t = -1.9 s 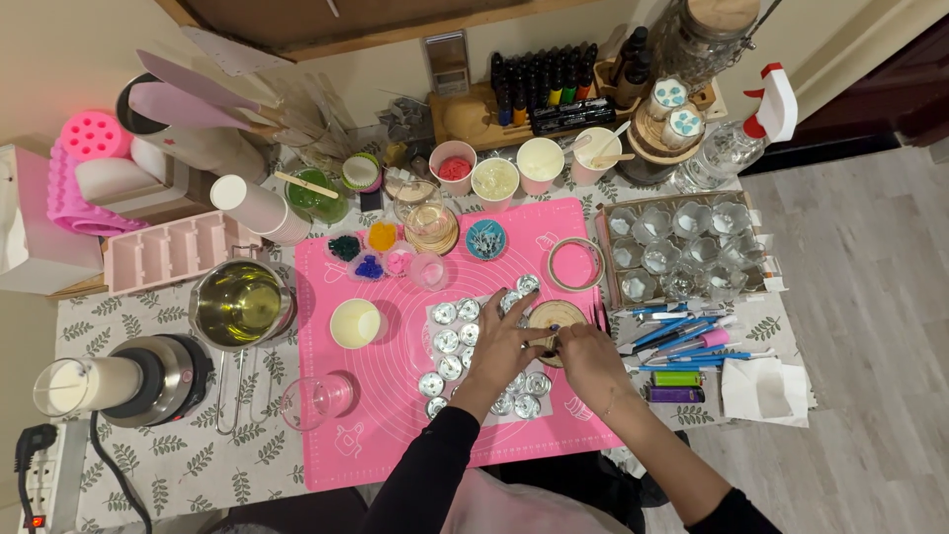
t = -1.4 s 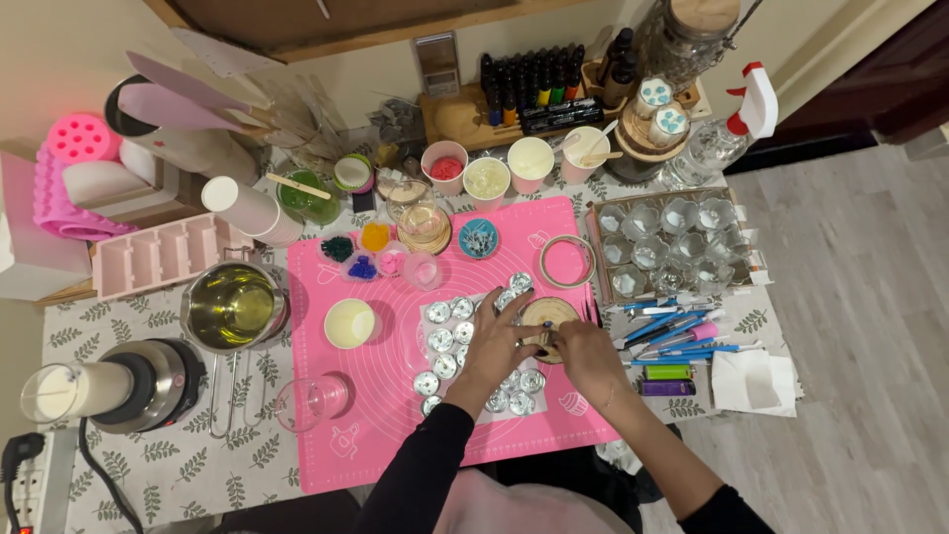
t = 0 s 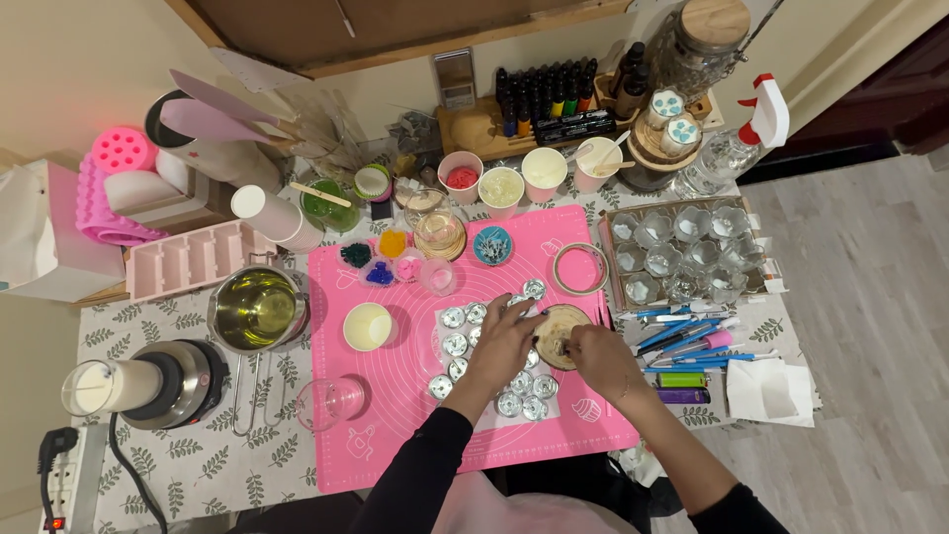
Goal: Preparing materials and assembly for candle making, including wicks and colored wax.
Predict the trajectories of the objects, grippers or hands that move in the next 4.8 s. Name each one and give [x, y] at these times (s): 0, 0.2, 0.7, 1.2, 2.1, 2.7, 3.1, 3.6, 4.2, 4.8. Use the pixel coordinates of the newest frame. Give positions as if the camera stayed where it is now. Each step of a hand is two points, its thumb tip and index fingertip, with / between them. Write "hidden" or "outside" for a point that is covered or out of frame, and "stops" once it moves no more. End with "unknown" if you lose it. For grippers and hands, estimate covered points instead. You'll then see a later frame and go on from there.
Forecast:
flat metal tool: [566, 347] [566, 338] [593, 313] [596, 316] [596, 316] hidden hidden hidden hidden hidden
left hand: [528, 338]/[544, 315] [528, 338]/[542, 318] [544, 352]/[547, 318] [549, 356]/[555, 327] [542, 357]/[552, 335] [542, 328]/[554, 315] [490, 322]/[501, 306] [430, 321]/[441, 302] [316, 325]/[332, 310] [265, 266]/[274, 253]
right hand: [569, 347]/[575, 347] [571, 341]/[577, 340] [597, 326]/[600, 323] [564, 354]/[568, 321] [557, 357]/[557, 345] [568, 333]/[559, 312] [530, 324]/[517, 308] [524, 307]/[511, 293] [422, 259]/[409, 250] [339, 190]/[335, 173]

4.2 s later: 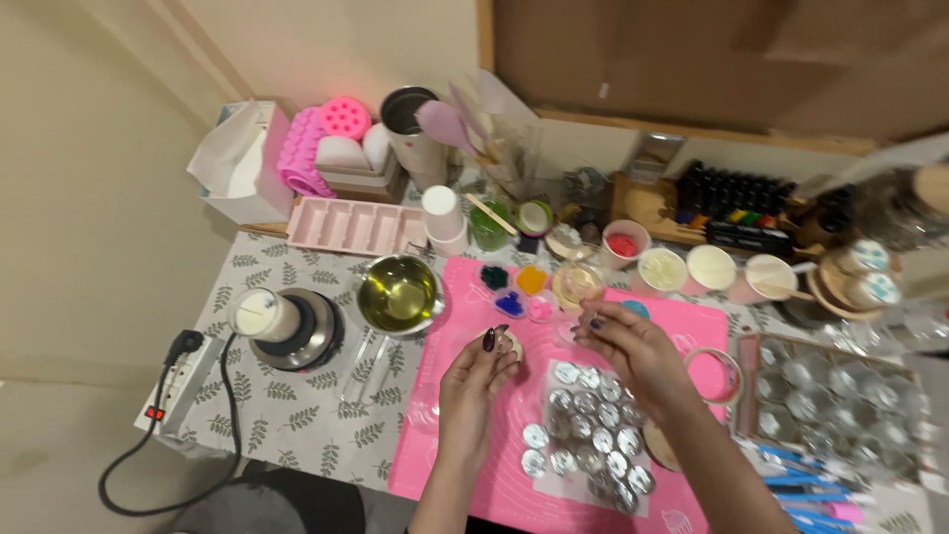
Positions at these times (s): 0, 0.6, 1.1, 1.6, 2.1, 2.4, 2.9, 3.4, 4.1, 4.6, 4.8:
left hand: [488, 346]/[500, 336] [445, 270]/[450, 260] [464, 280]/[471, 270] [467, 276]/[474, 267] [477, 282]/[483, 270] [477, 283]/[481, 269] [477, 279]/[481, 266] [482, 281]/[486, 276] [477, 287]/[486, 284] stops
right hand: [603, 321]/[586, 307] [519, 224]/[520, 208] [492, 216]/[489, 205] [499, 215]/[496, 206] [507, 221]/[489, 211] [511, 218]/[495, 203] [512, 254]/[502, 248] [504, 281]/[497, 275] [510, 234]/[513, 228] [500, 234]/[502, 231] [497, 234]/[501, 234]

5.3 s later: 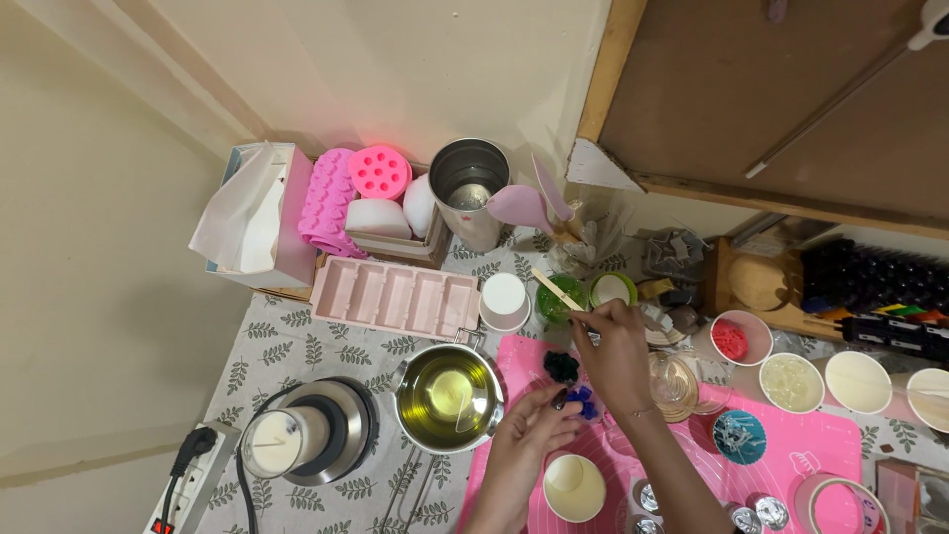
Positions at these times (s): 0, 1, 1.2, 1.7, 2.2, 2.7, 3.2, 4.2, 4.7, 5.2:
left hand: [555, 408]/[562, 389] [564, 414]/[579, 409] [577, 445]/[588, 428] [578, 532]/[580, 493] outside outside outside [455, 513]/[432, 460] [512, 507]/[498, 464] outside
right hand: [577, 325]/[572, 312] [657, 422]/[651, 404] [685, 459]/[667, 464] outside outside outside outside [643, 501]/[643, 483] [646, 496]/[650, 470] [618, 526]/[624, 500]

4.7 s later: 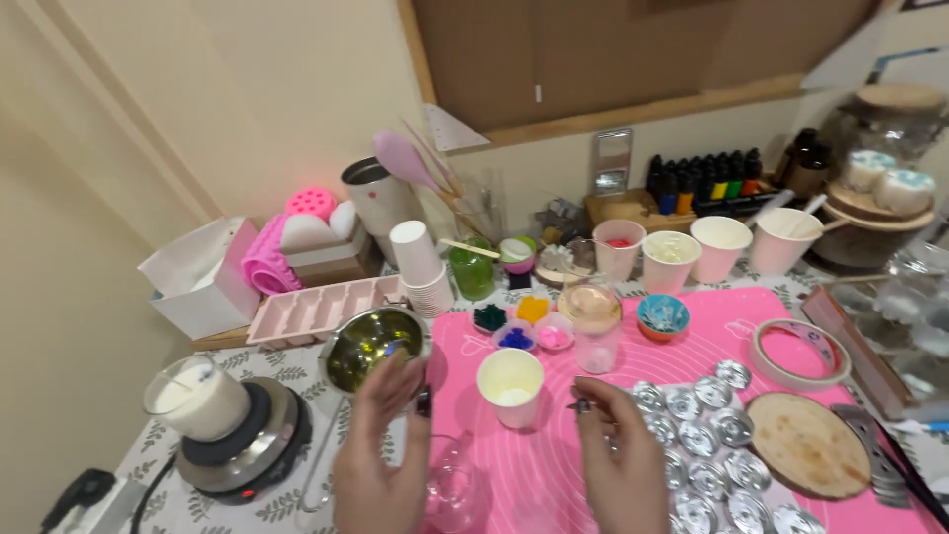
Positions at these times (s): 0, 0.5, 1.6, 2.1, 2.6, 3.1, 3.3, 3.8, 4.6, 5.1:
left hand: [421, 412]/[394, 356] [453, 456]/[418, 405] [440, 504]/[398, 456] [429, 510]/[390, 458] [432, 511]/[375, 464] [459, 511]/[385, 445] [459, 513]/[386, 439] stops
right hand: [584, 411]/[581, 385] [549, 422]/[549, 397] [548, 416]/[547, 398] [546, 399]/[549, 380] [532, 414]/[537, 395] [489, 448]/[493, 434] [491, 453]/[494, 437] [485, 453]/[491, 437] [487, 454]/[493, 440] [483, 457]/[491, 447]

